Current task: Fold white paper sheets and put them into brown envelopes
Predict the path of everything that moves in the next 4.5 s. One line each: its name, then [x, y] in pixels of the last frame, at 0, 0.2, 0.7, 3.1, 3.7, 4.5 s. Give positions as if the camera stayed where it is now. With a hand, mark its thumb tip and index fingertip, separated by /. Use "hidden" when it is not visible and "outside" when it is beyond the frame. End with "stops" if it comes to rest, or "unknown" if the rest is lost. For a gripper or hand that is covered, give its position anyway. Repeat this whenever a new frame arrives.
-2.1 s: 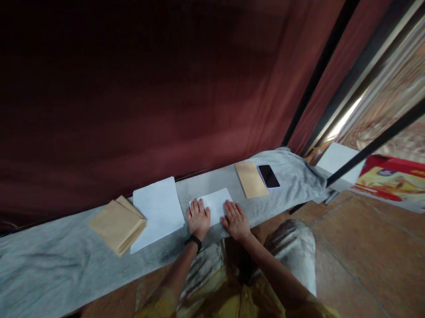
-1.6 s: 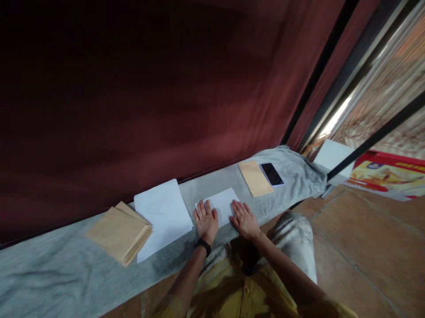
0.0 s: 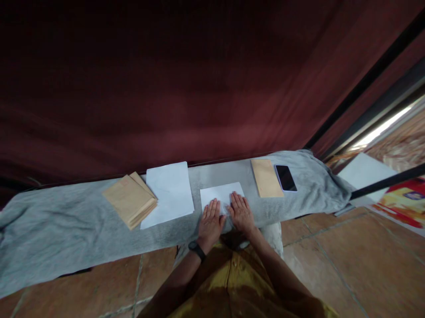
left hand: [223, 217]/[220, 203] [217, 218]/[212, 205] [221, 206]/[221, 194] [213, 201]/[212, 195] [222, 210]/[223, 196] [216, 199]/[213, 188]
right hand: [229, 208]/[230, 196] [238, 208]/[241, 196] [224, 201]/[222, 192] [231, 211]/[227, 200] [223, 202]/[222, 194] [226, 196]/[230, 187]

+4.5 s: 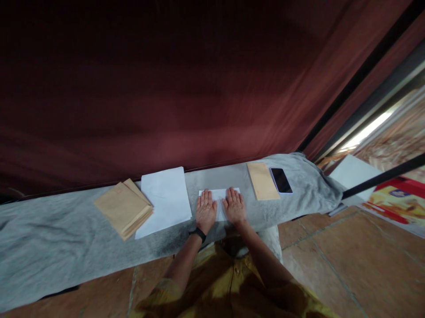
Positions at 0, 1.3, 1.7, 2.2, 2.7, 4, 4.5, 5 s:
left hand: [214, 204]/[210, 192] [219, 221]/[216, 206] [214, 222]/[205, 209] [221, 214]/[220, 200] [216, 203]/[215, 193] [219, 203]/[215, 192] [215, 203]/[213, 192] [213, 204]/[212, 193]
right hand: [224, 201]/[228, 191] [228, 219]/[230, 205] [236, 219]/[242, 205] [226, 208]/[225, 198] [220, 201]/[220, 192] [227, 200]/[231, 190] [226, 199]/[229, 190] [220, 203]/[223, 193]

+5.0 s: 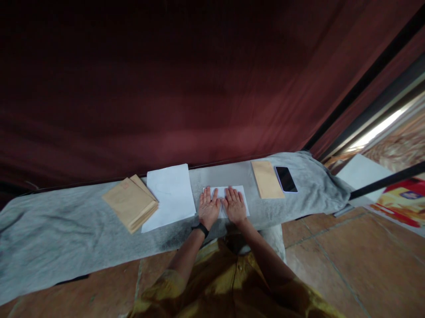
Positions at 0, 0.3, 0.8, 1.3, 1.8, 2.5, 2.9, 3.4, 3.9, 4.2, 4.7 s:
left hand: [217, 201]/[216, 190] [218, 200]/[215, 189] [218, 202]/[210, 191] [228, 221]/[225, 205] [227, 223]/[227, 207] [223, 223]/[215, 207] [223, 216]/[217, 202] [227, 203]/[221, 190] [221, 203]/[221, 191] [221, 201]/[221, 190] [220, 200]/[218, 189]
right hand: [224, 200]/[226, 190] [229, 201]/[233, 191] [237, 204]/[242, 193] [237, 205]/[242, 193] [225, 217]/[225, 205] [236, 217]/[239, 203] [238, 217]/[242, 203] [238, 216]/[242, 204] [223, 200]/[222, 192] [224, 199]/[225, 190] [228, 197]/[231, 188]

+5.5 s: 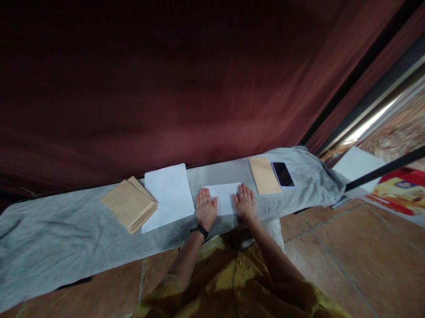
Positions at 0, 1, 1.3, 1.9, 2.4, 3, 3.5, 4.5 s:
left hand: [214, 199]/[206, 189] [220, 214]/[218, 200] [216, 211]/[211, 199] [229, 200]/[223, 188] [220, 200]/[219, 189] [220, 199]/[218, 189] [218, 199]/[216, 188] [220, 211]/[216, 199]
right hand: [235, 196]/[241, 186] [230, 209]/[232, 197] [233, 209]/[236, 196] [233, 210]/[235, 197] [228, 201]/[229, 192] [225, 195]/[226, 186] [231, 195]/[234, 185] [243, 203]/[244, 199]

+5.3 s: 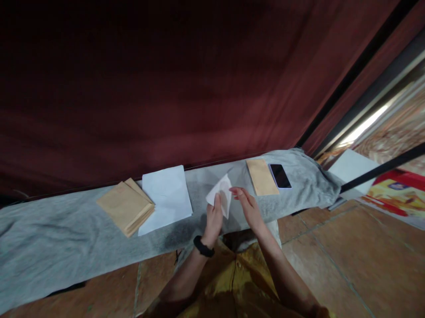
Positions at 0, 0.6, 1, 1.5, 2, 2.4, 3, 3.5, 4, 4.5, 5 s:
folded white paper sheet: [220, 194] [222, 203] stops
left hand: [217, 197]/[220, 190] [226, 218]/[230, 222] [226, 218]/[224, 206] [224, 212]/[223, 199] [217, 204]/[213, 193] [217, 206]/[211, 195] [232, 223]/[231, 206] [232, 226]/[230, 209] [215, 217]/[209, 204] [228, 206]/[223, 193] [217, 207]/[218, 194]
right hand: [238, 193]/[232, 191] [242, 206]/[243, 195] [242, 206]/[241, 195] [228, 203]/[226, 195] [228, 201]/[230, 191] [235, 201]/[240, 190] [227, 207]/[227, 196] [227, 213]/[226, 201] [234, 213]/[236, 199] [234, 212]/[236, 200] [220, 202]/[219, 193]

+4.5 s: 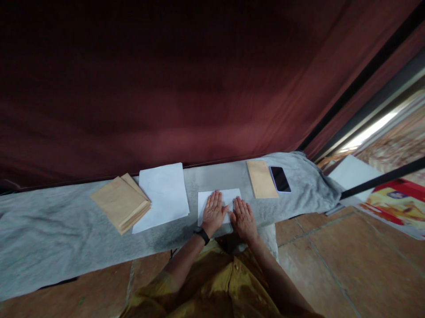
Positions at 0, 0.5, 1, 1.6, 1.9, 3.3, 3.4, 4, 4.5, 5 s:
left hand: [226, 207]/[221, 194] [215, 207]/[216, 195] [215, 206]/[213, 194] [214, 211]/[208, 198] [223, 219]/[224, 205] [221, 214]/[220, 201] [222, 213]/[223, 200] [212, 204]/[208, 193] [211, 206]/[208, 194] [218, 208]/[220, 196]
right hand: [232, 214]/[234, 201] [218, 203]/[218, 194] [228, 203]/[231, 192] [235, 204]/[240, 193] [224, 210]/[225, 198] [233, 214]/[234, 202] [228, 216]/[228, 204] [230, 217]/[233, 204] [236, 216]/[239, 204] [221, 205]/[220, 196]

